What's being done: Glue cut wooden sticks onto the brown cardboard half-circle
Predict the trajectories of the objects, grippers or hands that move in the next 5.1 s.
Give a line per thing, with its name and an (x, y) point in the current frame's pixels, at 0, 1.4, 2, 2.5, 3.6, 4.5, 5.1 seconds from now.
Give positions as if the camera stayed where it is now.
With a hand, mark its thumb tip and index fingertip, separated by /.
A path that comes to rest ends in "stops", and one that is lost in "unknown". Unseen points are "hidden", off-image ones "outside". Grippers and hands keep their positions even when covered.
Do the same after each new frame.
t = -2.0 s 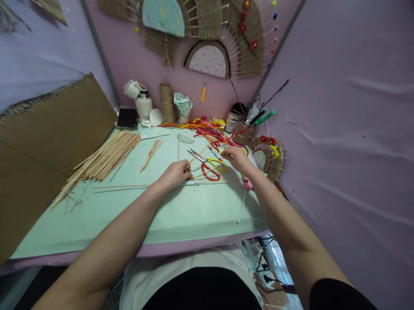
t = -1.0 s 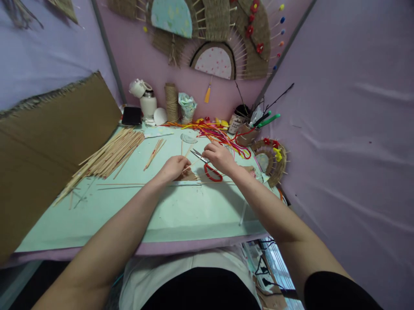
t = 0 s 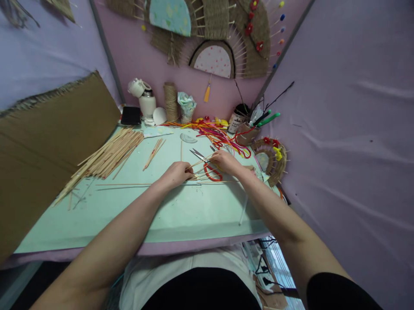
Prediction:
thin wooden stick: (201, 169) (202, 163) (205, 154) (193, 151) (181, 147) hidden hidden
left hand: (191, 174)/(193, 176) (192, 174)/(193, 176) (190, 170)/(190, 172) (193, 160)/(196, 165) (183, 152)/(184, 150) (190, 154)/(190, 151) (189, 155)/(188, 151)

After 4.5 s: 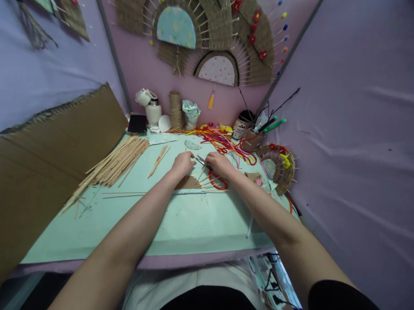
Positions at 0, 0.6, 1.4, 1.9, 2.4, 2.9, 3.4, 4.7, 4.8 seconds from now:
black and clear pen: (222, 159) (222, 159) (222, 159) (222, 159) (222, 159) (222, 159) hidden (195, 159) (195, 159)
left hand: (195, 162)/(195, 158) (194, 162)/(193, 158) (193, 162)/(192, 161) (194, 163)/(193, 162) (194, 163)/(194, 163) (194, 163)/(194, 160) (193, 158)/(196, 155) (184, 147)/(185, 150) (184, 147)/(185, 149)
right hand: (208, 163)/(206, 165) (212, 159)/(208, 157) (237, 175)/(237, 174) (233, 173)/(236, 173) unknown

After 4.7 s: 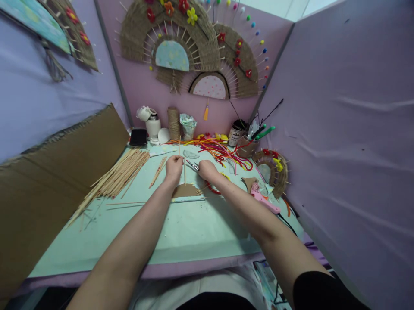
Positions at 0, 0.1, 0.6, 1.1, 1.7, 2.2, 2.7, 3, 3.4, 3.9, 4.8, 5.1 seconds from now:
thin wooden stick: (179, 148) (180, 148) (181, 148) (182, 149) (183, 149) (184, 150) (191, 159) (197, 162) (194, 164) (191, 173) (190, 167) (190, 167)
left hand: (182, 157)/(184, 159) (182, 157)/(184, 159) (184, 157)/(185, 159) (184, 158)/(185, 159) (185, 159)/(186, 160) (185, 160)/(186, 161) (188, 161)/(192, 163) (195, 164)/(197, 167) (191, 164)/(191, 167) (190, 180)/(193, 180) (190, 182)/(190, 186) (190, 182)/(190, 185)
right hand: (201, 170)/(199, 169) (201, 170)/(199, 169) (202, 169)/(199, 168) (201, 168)/(198, 168) (199, 168)/(196, 170) (205, 169)/(201, 171) (204, 172)/(203, 172) (197, 162)/(197, 165) (193, 159)/(195, 164) (190, 167)/(192, 170) (197, 167)/(197, 168) (198, 169)/(198, 167)

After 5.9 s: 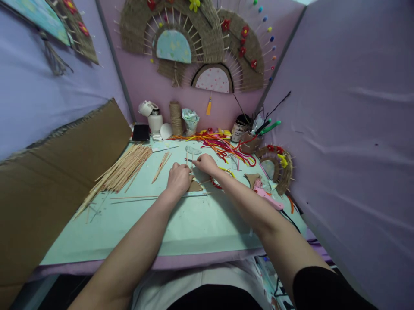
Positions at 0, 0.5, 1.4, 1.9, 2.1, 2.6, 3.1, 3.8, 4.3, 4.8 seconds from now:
right hand: (193, 161)/(196, 166) (194, 163)/(196, 163) (196, 163)/(197, 163) (194, 163)/(195, 163) (193, 163)/(195, 164) (202, 158)/(204, 164) (193, 165)/(195, 168) (192, 165)/(194, 167) (212, 156)/(212, 159) (208, 167)/(214, 166)

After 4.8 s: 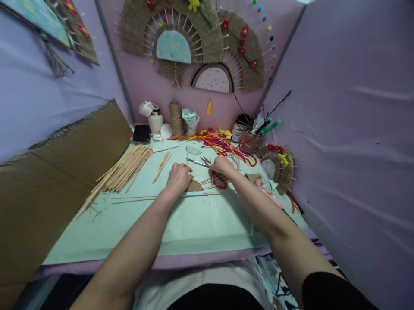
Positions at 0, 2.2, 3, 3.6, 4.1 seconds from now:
short wooden stick piece: (212, 175) (196, 171) stops
right hand: (209, 167)/(214, 165) (199, 165)/(202, 164) stops

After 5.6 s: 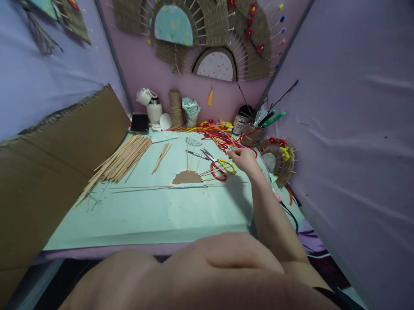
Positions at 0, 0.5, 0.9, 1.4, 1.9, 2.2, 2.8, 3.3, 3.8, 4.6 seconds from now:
cut wooden stick: hidden hidden hidden (220, 166) (216, 166) (212, 165) (209, 164) (207, 163) stops
right hand: (228, 151)/(229, 159) (235, 156)/(237, 163) (232, 160)/(233, 163) (232, 160)/(228, 159) (231, 157)/(227, 159) (225, 154)/(221, 155) (219, 151)/(216, 152) (217, 151)/(214, 152) (217, 152)/(212, 152) (212, 149)/(209, 150)

